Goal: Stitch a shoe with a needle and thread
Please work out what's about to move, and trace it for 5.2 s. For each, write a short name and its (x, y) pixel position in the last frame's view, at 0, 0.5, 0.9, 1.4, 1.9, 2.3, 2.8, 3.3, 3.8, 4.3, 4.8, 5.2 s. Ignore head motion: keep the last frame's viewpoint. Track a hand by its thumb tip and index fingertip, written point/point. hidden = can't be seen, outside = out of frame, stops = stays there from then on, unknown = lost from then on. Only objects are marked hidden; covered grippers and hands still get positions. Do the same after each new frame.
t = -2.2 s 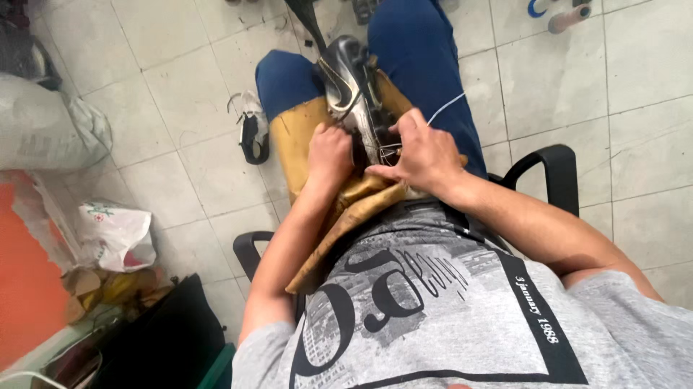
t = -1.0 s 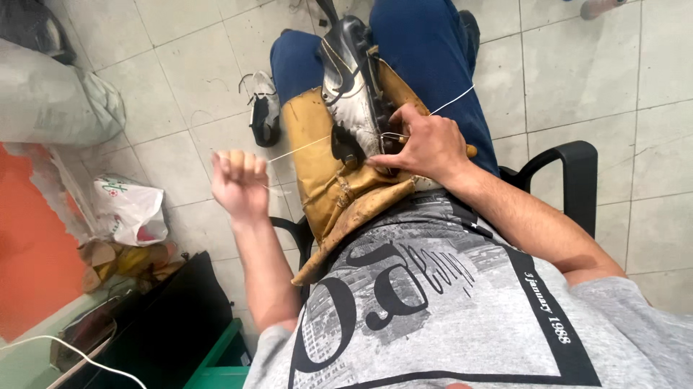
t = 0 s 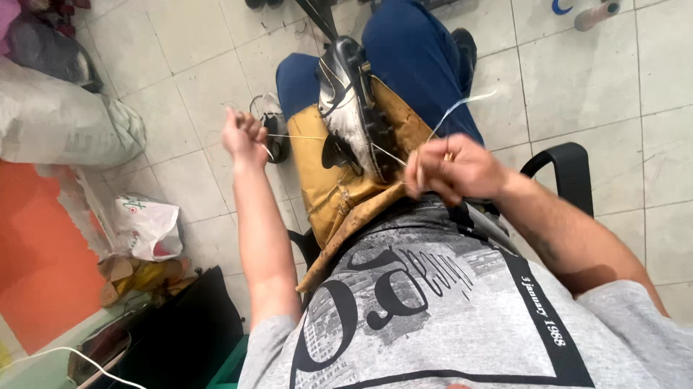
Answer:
black and white soccer shoe: (351, 106) (351, 106) (345, 107) (346, 108) (362, 108) (354, 119) (348, 117) (347, 117) (345, 114) (343, 114) (328, 112) (323, 110)
wooden-handled stitching awl: (446, 158) (469, 155) (432, 100) (488, 153) (442, 156) (424, 151) (425, 148) (431, 166) (427, 162) (425, 155) (420, 145) (405, 144)
white stitching thread: (388, 153) (402, 145) (375, 129) (415, 138) stops
left hand: (227, 109)/(238, 123) (241, 105)/(247, 112) (338, 115)/(313, 97) (340, 125)/(322, 117) (378, 149)/(370, 131) (386, 157)/(381, 141) (387, 160)/(378, 140) (379, 152)/(372, 135) (380, 151)/(371, 133) (380, 151)/(371, 134) (370, 148)/(368, 149) (369, 144)/(367, 136)
right hand: (419, 158)/(420, 185) (434, 146)/(437, 175) (392, 92)/(374, 124) (501, 76)/(466, 83) (450, 159)/(437, 149) (405, 172)/(416, 154) (408, 164)/(417, 148) (450, 179)/(435, 170) (445, 174)/(431, 167) (447, 168)/(434, 163) (462, 152)/(416, 144) (431, 154)/(401, 142)

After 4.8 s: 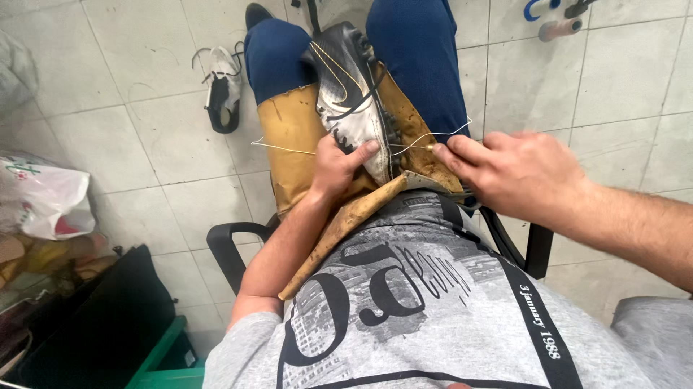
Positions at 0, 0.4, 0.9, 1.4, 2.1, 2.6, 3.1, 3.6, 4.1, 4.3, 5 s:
black and white soccer shoe: (352, 102) (346, 97) (344, 101) (349, 99) (353, 99) (366, 94) (365, 93) stops
wooden-handled stitching awl: (437, 149) (428, 148) (420, 151) (424, 143) (404, 139) (429, 128) (431, 128) (422, 133) stops
white stitching thread: (424, 136) (424, 136) (424, 136) (424, 136) (424, 136) (266, 110) (339, 113) (266, 150) (266, 131) (268, 131) (270, 135)
left hand: (379, 144)/(373, 143) (376, 138)/(371, 127) (377, 137)/(366, 139) (381, 134)/(371, 130) (388, 137)/(376, 138) (354, 125)/(358, 126) (323, 112)/(325, 103) (355, 121)/(354, 117) (374, 120)/(377, 113) (372, 119)/(375, 113) (371, 119)/(368, 117)
right hand: (481, 162)/(434, 148) (458, 164)/(424, 146) (443, 169)/(415, 147) (439, 159)/(428, 148) (426, 157)/(412, 148) (457, 132)/(438, 129) (457, 137)/(439, 132) (452, 148)/(430, 139) (448, 150)/(422, 138) (447, 153)/(422, 138) (444, 148)/(422, 136)

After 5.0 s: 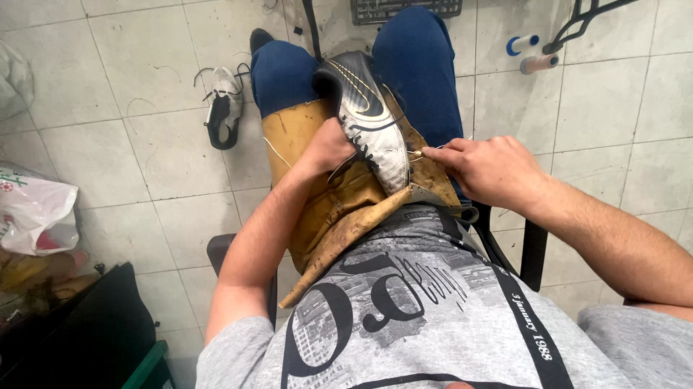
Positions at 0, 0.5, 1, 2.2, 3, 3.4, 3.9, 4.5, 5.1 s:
wooden-handled stitching awl: (423, 153) (423, 153) (424, 153) (522, 180) (458, 160) (471, 182) (501, 164) (473, 164) (447, 164)
white stitching thread: (277, 152) (276, 156) (276, 150) (433, 151) (420, 151) (435, 153) (422, 150) (452, 153) (294, 147)
left hand: (376, 140)/(372, 138) (376, 139)/(372, 140) (362, 148)/(366, 148) (368, 142)/(363, 141) (373, 141)/(369, 140) (371, 138)/(367, 137) (369, 128)/(367, 128) (355, 139)/(353, 140) (229, 144)/(238, 145)
right hand: (447, 168)/(425, 156) (449, 169)/(428, 157) (448, 171)/(428, 157) (511, 185)/(511, 186) (441, 152)/(442, 153) (446, 185)/(428, 180) (451, 176)/(435, 164) (518, 162)/(515, 137) (393, 178)/(404, 151)

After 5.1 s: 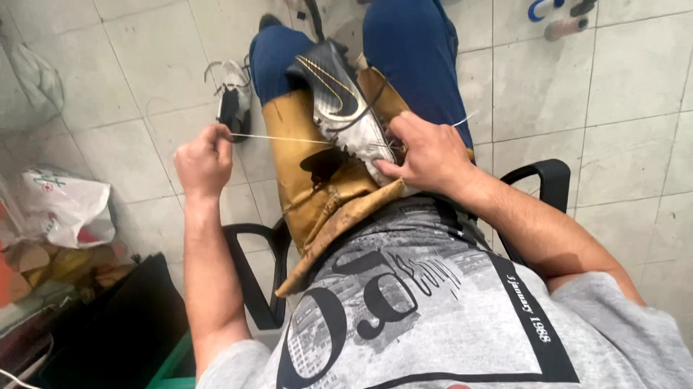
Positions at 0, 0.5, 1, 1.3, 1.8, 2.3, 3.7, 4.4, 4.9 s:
black and white soccer shoe: (342, 106) (353, 102) (356, 106) (356, 106) (363, 105) (346, 97) (340, 105) (347, 113) (349, 115)
wooden-handled stitching awl: (439, 149) (428, 139) (484, 163) (503, 159) (437, 164) (453, 166) (417, 156) stops
white stitching thread: (284, 138) (288, 131) (424, 145) (423, 136) (439, 130) (411, 138) (419, 152) stops
left hand: (219, 138)/(228, 139) (229, 130)/(239, 127) (196, 90)/(208, 117) (208, 80)/(217, 94) (346, 105)/(341, 94) (380, 128)/(370, 109) (365, 142)/(350, 116) (367, 144)/(363, 139) (369, 146)/(365, 154)
right hand: (380, 166)/(392, 137) (398, 155)/(413, 144) (474, 126)/(462, 153) (485, 125)/(473, 148) (405, 169)/(410, 151) (433, 145)/(429, 134) (434, 168)/(417, 156) (464, 176)/(420, 157) (449, 174)/(419, 156)

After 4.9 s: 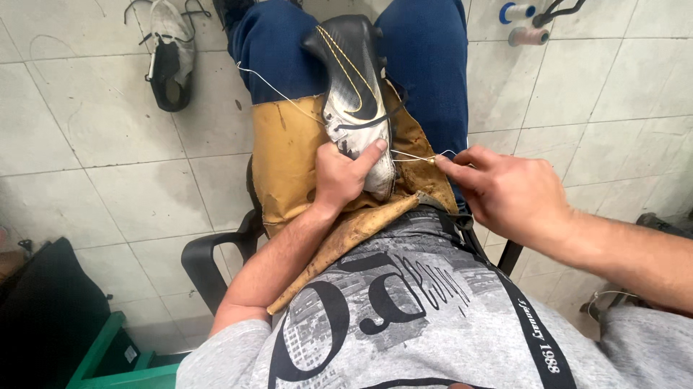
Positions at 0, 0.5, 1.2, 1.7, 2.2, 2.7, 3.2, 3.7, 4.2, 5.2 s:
black and white soccer shoe: (355, 104) (358, 106) (374, 105) (377, 116) (381, 121) (373, 112) (372, 110) (373, 111) (372, 111) (354, 127)
wooden-handled stitching awl: (437, 160) (415, 157) (433, 147) (442, 148) (441, 149) (439, 152) (438, 151) (440, 151) (444, 151) (501, 152)
white stitching thread: (420, 158) (420, 158) (420, 158) (278, 78) (262, 179) (257, 177) (261, 172) (257, 169) (261, 170) (432, 157)
left hand: (382, 143)/(375, 151) (388, 140)/(379, 144) (379, 139)/(367, 149) (357, 141)/(355, 142) (335, 124)/(335, 116) (362, 137)/(365, 138) (360, 135)/(360, 137) (359, 136)/(359, 138) (361, 144)/(360, 146) (349, 136)/(343, 132)
right hand: (464, 182)/(436, 161) (437, 169)/(414, 160) (459, 162)/(440, 152) (463, 160)/(449, 152) (465, 161)/(449, 154) (464, 166)/(445, 156) (462, 166)/(442, 154) (463, 164)/(445, 153) (468, 170)/(449, 154) (477, 158)/(480, 155)

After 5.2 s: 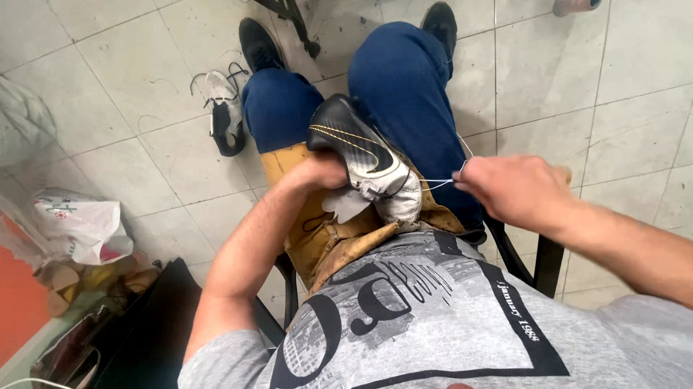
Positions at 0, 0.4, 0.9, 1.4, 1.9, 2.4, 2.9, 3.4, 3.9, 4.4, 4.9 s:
black and white soccer shoe: (364, 158) (358, 145) (360, 148) (355, 142) (357, 143) (361, 143) (363, 141) (363, 146) (369, 173) stops
wooden-handled stitching awl: (487, 179) (487, 204) (478, 193) (469, 181) (437, 185) (478, 181) (492, 200) (566, 206) (423, 194) (419, 195) (508, 215)
white stitching thread: (435, 182) (439, 170) (418, 184) (422, 172) (419, 175) (432, 175) (426, 177) (455, 180) (334, 176) (294, 167) (435, 198)
left hand: (357, 168)/(353, 165) (361, 184)/(355, 179) (370, 185)/(361, 180) (368, 180)/(357, 175) (369, 178)/(356, 175) (369, 174)/(353, 173) (369, 169)/(351, 169) (359, 176)/(343, 179) (317, 188)/(313, 193) (242, 176)/(249, 176) (220, 182)/(231, 199)
right hand: (460, 189)/(467, 183) (471, 220)/(468, 201) (434, 196)/(419, 188) (440, 188)/(443, 182) (416, 189)/(415, 188) (443, 196)/(442, 195) (445, 226)/(452, 220) (590, 152)/(575, 154) (397, 218)/(410, 188) (396, 209)/(406, 190) (490, 202)/(483, 230)

